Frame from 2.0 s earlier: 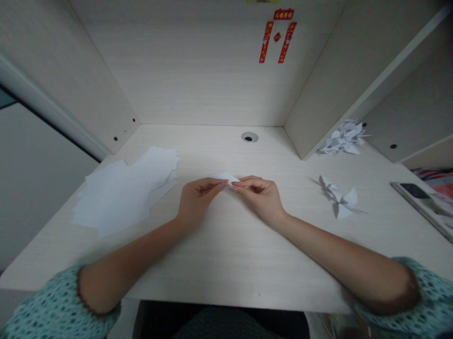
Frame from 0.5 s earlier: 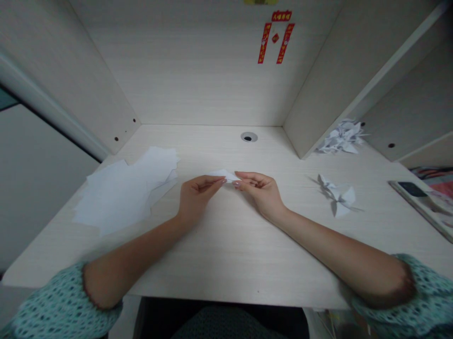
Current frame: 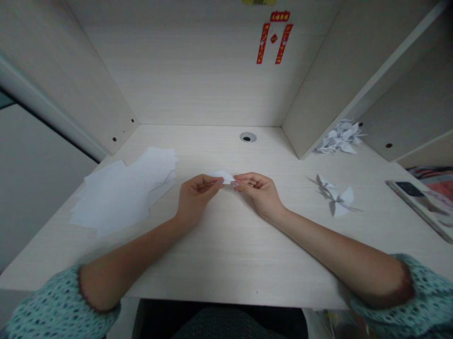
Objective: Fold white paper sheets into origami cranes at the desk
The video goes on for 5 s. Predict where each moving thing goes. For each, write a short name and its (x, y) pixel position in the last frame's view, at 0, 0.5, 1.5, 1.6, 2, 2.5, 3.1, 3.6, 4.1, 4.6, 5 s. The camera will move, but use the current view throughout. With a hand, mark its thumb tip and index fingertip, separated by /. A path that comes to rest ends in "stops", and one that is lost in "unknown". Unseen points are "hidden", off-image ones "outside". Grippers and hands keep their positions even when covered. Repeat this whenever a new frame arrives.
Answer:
left hand: (224, 183)/(222, 182) (227, 186)/(222, 182) (226, 190)/(217, 176) (226, 191)/(219, 171) (232, 195)/(226, 171) (222, 185)/(225, 178) (224, 186)/(225, 183) (228, 188)/(226, 185) (226, 186)/(224, 184) (224, 183)/(221, 180) (227, 185)/(227, 177)
right hand: (235, 185)/(235, 180) (233, 187)/(232, 179) (232, 188)/(228, 179) (230, 190)/(227, 180) (236, 183)/(232, 176) (233, 189)/(231, 170) (235, 186)/(233, 182) stops

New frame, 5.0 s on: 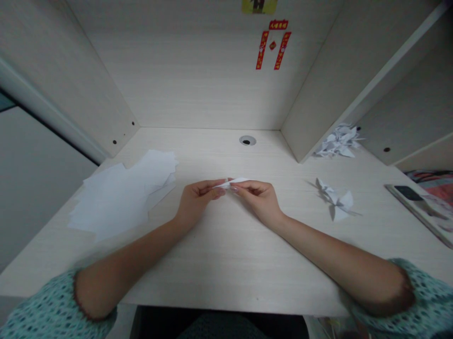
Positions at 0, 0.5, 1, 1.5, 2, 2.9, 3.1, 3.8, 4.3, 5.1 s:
partly folded white paper crane: (231, 184) (231, 183) (231, 182) (230, 183) (230, 182) (231, 182) (231, 182) (231, 185) (235, 182) (242, 187)
left hand: (227, 189)/(226, 181) (225, 187)/(225, 181) (225, 187)/(225, 180) (225, 187)/(225, 180) (224, 188)/(224, 180) (223, 186)/(220, 172) (226, 189)/(224, 176) (229, 191)/(230, 193) (231, 192)/(231, 195) (231, 197)/(233, 201)
right hand: (234, 190)/(231, 186) (234, 189)/(232, 186) (234, 189)/(232, 185) (234, 187)/(232, 184) (234, 186)/(234, 183) (236, 185)/(235, 182) (235, 187)/(236, 182) (235, 189)/(239, 188) (236, 188)/(247, 172) (233, 190)/(231, 192)

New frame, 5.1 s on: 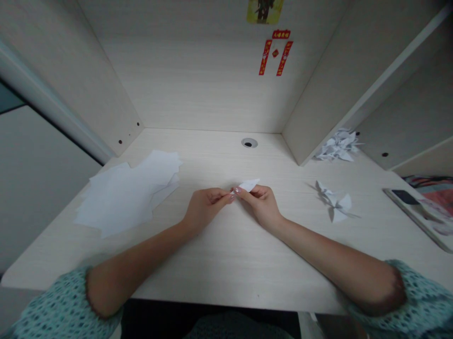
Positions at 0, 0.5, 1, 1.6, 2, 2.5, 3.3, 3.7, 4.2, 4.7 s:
partly folded white paper crane: (244, 187) (245, 185) (246, 184) (250, 178) (244, 185) (242, 186) (238, 183) (230, 186) stops
left hand: (234, 197)/(235, 201) (233, 196)/(234, 200) (231, 195)/(230, 200) (231, 194)/(229, 200) (228, 190)/(232, 192) (233, 199)/(231, 202) (231, 191)/(232, 188) (229, 189)/(228, 192) (232, 191)/(227, 196) (231, 192)/(229, 191)
right hand: (236, 190)/(234, 192) (238, 187)/(237, 190) (238, 186)/(238, 189) (248, 176)/(243, 180) (237, 187)/(234, 189) (242, 183)/(238, 187) unknown

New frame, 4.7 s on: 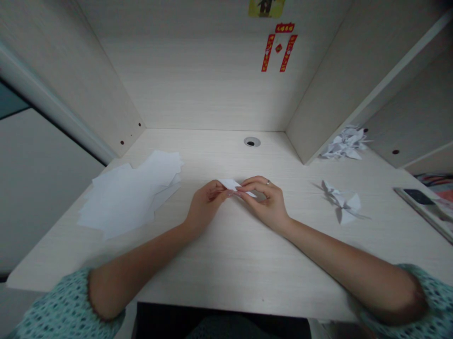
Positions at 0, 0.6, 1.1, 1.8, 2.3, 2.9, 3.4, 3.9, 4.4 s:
left hand: (233, 193)/(232, 191) (233, 193)/(234, 194) (234, 194)/(231, 176) (233, 195)/(233, 185) (237, 198)/(234, 195) (234, 197)/(233, 191) (233, 195)/(233, 191) (234, 193)/(232, 192) (232, 193)/(231, 196)

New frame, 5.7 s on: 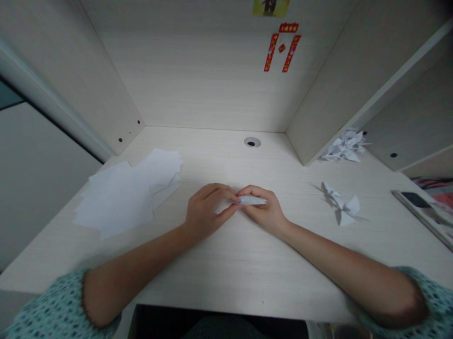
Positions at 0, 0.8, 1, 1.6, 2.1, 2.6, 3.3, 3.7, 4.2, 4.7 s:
partly folded white paper crane: (246, 201) (234, 186) (234, 186) (233, 193) (227, 188) (225, 189) (235, 201) (238, 209) (237, 208) (228, 193)
left hand: (238, 204)/(237, 203) (232, 192)/(230, 182) (233, 192)/(232, 190) (238, 199)/(237, 197) (233, 191)/(225, 196) (229, 186)/(225, 197) (241, 201)/(234, 212) (246, 211)/(235, 222) (244, 208)/(238, 217) (233, 190)/(227, 202)
right hand: (236, 203)/(236, 200) (236, 198)/(234, 198) (236, 195)/(235, 190) (236, 195)/(236, 200) (234, 198)/(234, 198) (231, 202)/(233, 204) (237, 195)/(238, 194) (235, 195)/(236, 203) (236, 196)/(237, 204) (239, 191)/(234, 186)

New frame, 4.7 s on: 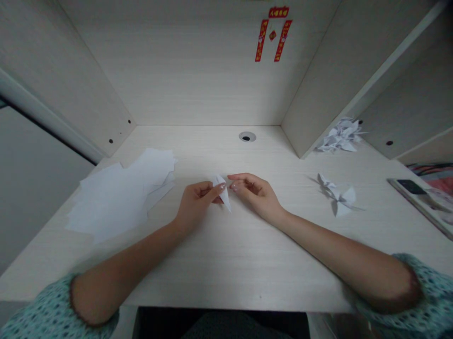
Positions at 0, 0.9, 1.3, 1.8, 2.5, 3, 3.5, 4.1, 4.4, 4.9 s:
partly folded white paper crane: (222, 190) (222, 192) (227, 192) (231, 195) (229, 191) (228, 193) (226, 194) (226, 192) (228, 190) (227, 164)
left hand: (227, 187)/(222, 199) (222, 183)/(226, 194) (225, 188)/(230, 200) (230, 192)/(234, 200) (229, 190)/(230, 190) (229, 189)/(230, 197) (227, 187)/(225, 194) (226, 187)/(224, 197) (226, 188)/(223, 198) (227, 160)/(226, 168)
right hand: (233, 187)/(229, 182) (231, 202)/(223, 193) (230, 201)/(227, 194) (231, 194)/(233, 197) (231, 193)/(230, 188) (229, 194)/(230, 190) (228, 194)/(231, 200) (228, 196)/(232, 203) (227, 197)/(232, 201) (226, 171)/(226, 175)

